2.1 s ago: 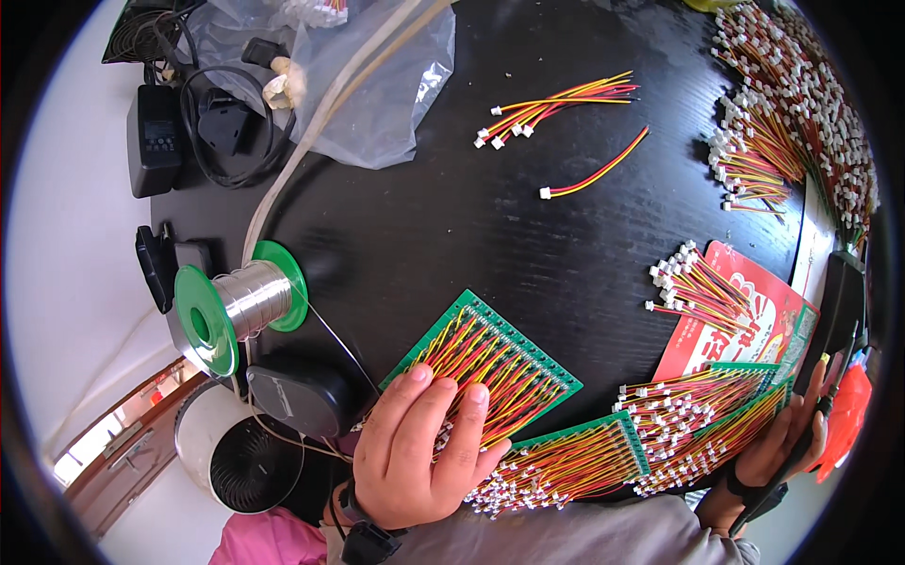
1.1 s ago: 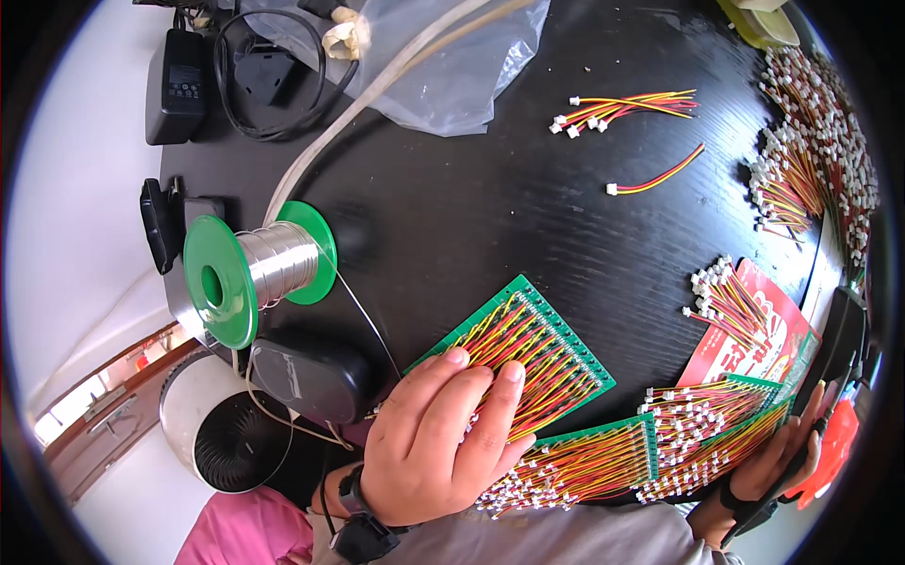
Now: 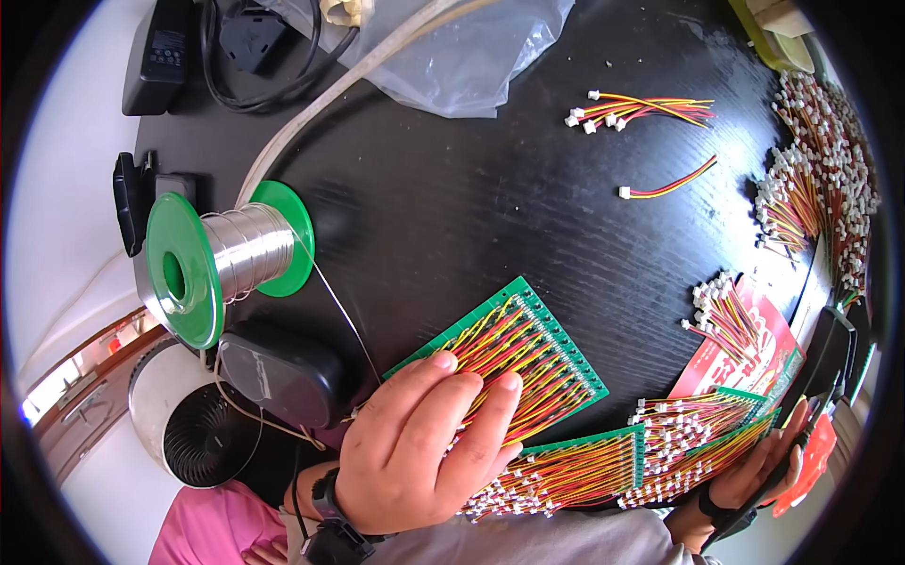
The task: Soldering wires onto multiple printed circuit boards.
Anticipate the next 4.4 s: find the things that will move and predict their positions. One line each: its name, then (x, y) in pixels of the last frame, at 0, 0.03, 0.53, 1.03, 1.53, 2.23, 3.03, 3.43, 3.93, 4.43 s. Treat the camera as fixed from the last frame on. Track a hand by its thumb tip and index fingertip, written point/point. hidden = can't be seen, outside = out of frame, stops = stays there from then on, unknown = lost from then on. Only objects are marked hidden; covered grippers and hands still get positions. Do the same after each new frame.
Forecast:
black-handled soldering iron: (786, 463) (786, 463) (785, 462) (780, 468) (775, 466) (775, 466) (787, 489) (710, 503) (791, 465) (706, 484)
green circuit board with wires: (502, 367) (502, 367) (502, 367) (502, 367) (502, 367) (502, 367) (495, 372) (513, 372) (522, 356) (514, 351)
left hand: (504, 439)/(507, 384) (504, 439)/(507, 384) (502, 441)/(518, 385) (491, 438)/(501, 383) (540, 463)/(527, 415) (521, 430)/(533, 388) (524, 403)/(534, 385) (549, 414)/(550, 405) (541, 405)/(554, 385) (535, 386)/(533, 386)

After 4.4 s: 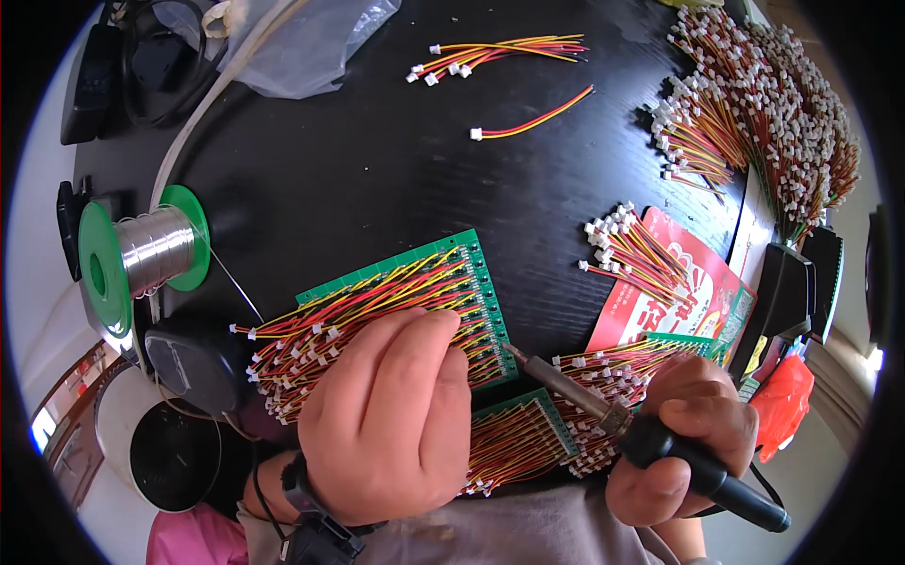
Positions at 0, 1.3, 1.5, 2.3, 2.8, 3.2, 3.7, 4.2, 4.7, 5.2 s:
black-handled soldering iron: (648, 439) (647, 431) (645, 433) (645, 438) (642, 438) (635, 424) (636, 422) (629, 428) (628, 425) (638, 426)
left hand: (438, 353)/(433, 352) (424, 366)/(434, 346) (428, 364)/(440, 340) (426, 362)/(432, 340) (450, 379)/(463, 345) (450, 374)/(453, 341) (449, 356)/(460, 349) stops
right hand: (641, 494)/(666, 414) (624, 483)/(663, 407) (621, 485)/(661, 408) (618, 498)/(658, 413) (610, 482)/(653, 411) (588, 449)/(646, 386) (621, 453)/(654, 392) (599, 467)/(641, 400) (598, 468)/(646, 400) (621, 471)/(656, 396)

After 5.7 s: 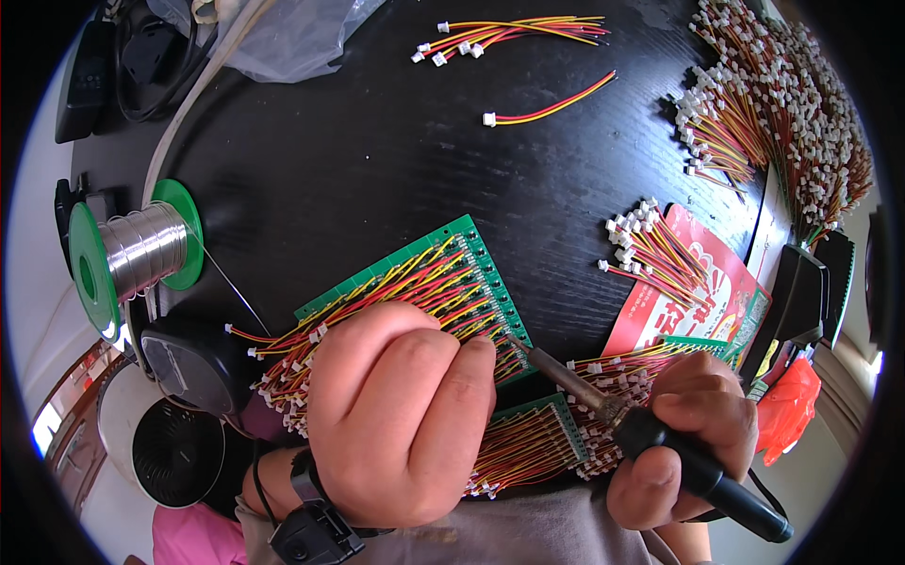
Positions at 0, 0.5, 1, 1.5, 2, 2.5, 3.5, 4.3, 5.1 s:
black-handled soldering iron: (648, 438) (653, 440) (655, 436) (644, 437) (638, 446) (638, 442) (654, 447) (781, 488) (743, 461)
green circuit board with wires: (525, 444) (525, 444) (525, 444) (525, 444) (525, 444) (525, 444) (525, 444) (525, 444) (498, 420)
left hand: (460, 361)/(474, 357) (461, 359)/(472, 355) (455, 369)/(469, 340) (464, 355)/(472, 352) (461, 353)/(469, 355) (463, 356)/(468, 359) (455, 356)/(464, 360) (453, 335)/(454, 336) (508, 454)/(497, 418)
right hand: (631, 483)/(669, 406) (656, 488)/(681, 410) (641, 477)/(675, 399) (612, 476)/(660, 406) (593, 482)/(652, 415) (593, 487)/(655, 411) (617, 494)/(668, 414) unknown

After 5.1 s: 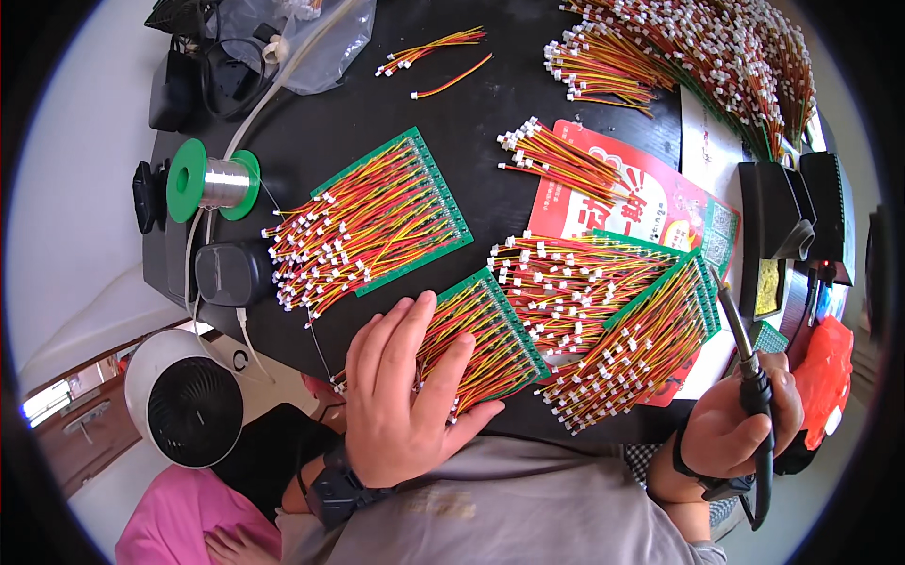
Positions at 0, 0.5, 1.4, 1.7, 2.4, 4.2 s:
black-handled soldering iron: (755, 391) (757, 386) (752, 393) (748, 396) (744, 395) (670, 411)
green circuit board with wires: (467, 343) (449, 338) (445, 340) (448, 336) (439, 336) (439, 336)
left hand: (490, 403)/(460, 333) (472, 403)/(460, 324) (482, 407)/(478, 333) (489, 404)/(469, 330) (464, 408)/(453, 374) (382, 290)/(372, 269)
right hand: (752, 439)/(782, 371) (754, 454)/(777, 388) (751, 462)/(770, 397) (747, 472)/(771, 400) (750, 472)/(771, 395) (683, 475)/(698, 390)

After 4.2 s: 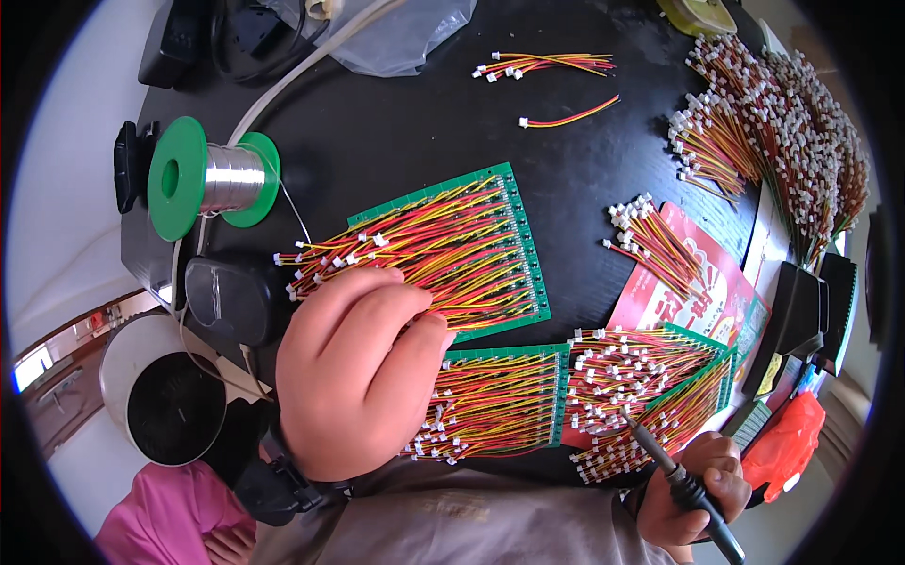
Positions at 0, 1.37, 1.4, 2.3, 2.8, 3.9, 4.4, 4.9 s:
black-handled soldering iron: (683, 486) (690, 476) (691, 476) (755, 471) (751, 474) (753, 468) stops
green circuit board with wires: (676, 410) (676, 410) (676, 410) (674, 391) (660, 394) stops
left hand: (427, 339)/(428, 325) (489, 303)/(518, 231) (487, 275)/(512, 199) (651, 454)/(677, 413) (634, 443)/(655, 403) (638, 447)/(658, 405) (635, 450)/(659, 403) (634, 456)/(658, 411)
right hand: (683, 537)/(709, 473) (691, 518)/(715, 465) (692, 513)/(714, 463) (724, 525)/(767, 483) (724, 529)/(765, 486) (728, 526)/(772, 477) stops

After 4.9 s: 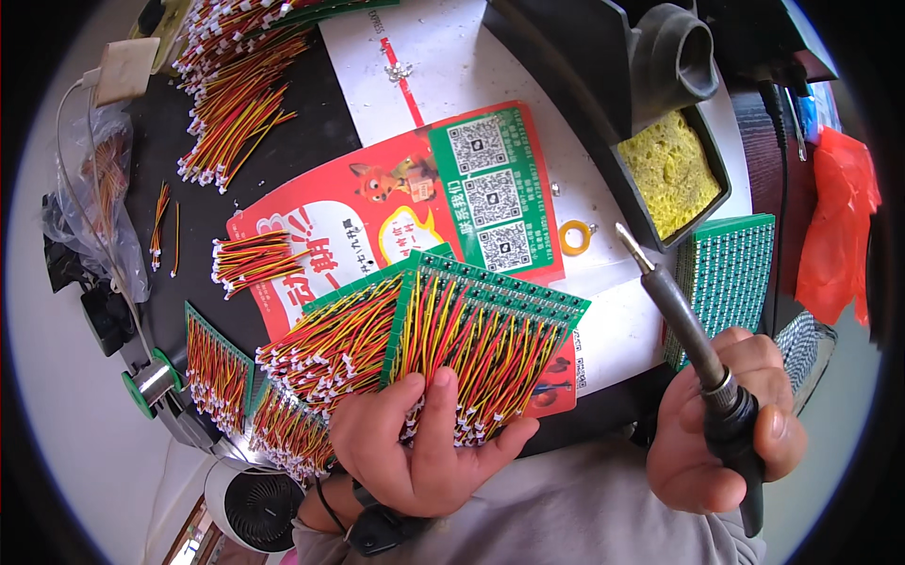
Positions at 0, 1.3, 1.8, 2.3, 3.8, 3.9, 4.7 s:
black-handled soldering iron: (720, 393) (710, 382) (716, 367) (721, 376) stops
green circuit board with wires: (481, 336) (470, 322) (463, 316) (459, 318) (462, 328) stops
left hand: (517, 418)/(446, 375) (495, 408)/(481, 398) (462, 402)/(501, 374) (452, 406)/(487, 373) (447, 404)/(467, 383) (449, 406)/(468, 383) (456, 413)/(476, 393)
right hand: (687, 533)/(778, 416) (681, 523)/(768, 410) (712, 515)/(814, 391) (702, 521)/(815, 381) (670, 521)/(781, 378) (680, 521)/(784, 374) (671, 515)/(767, 382)

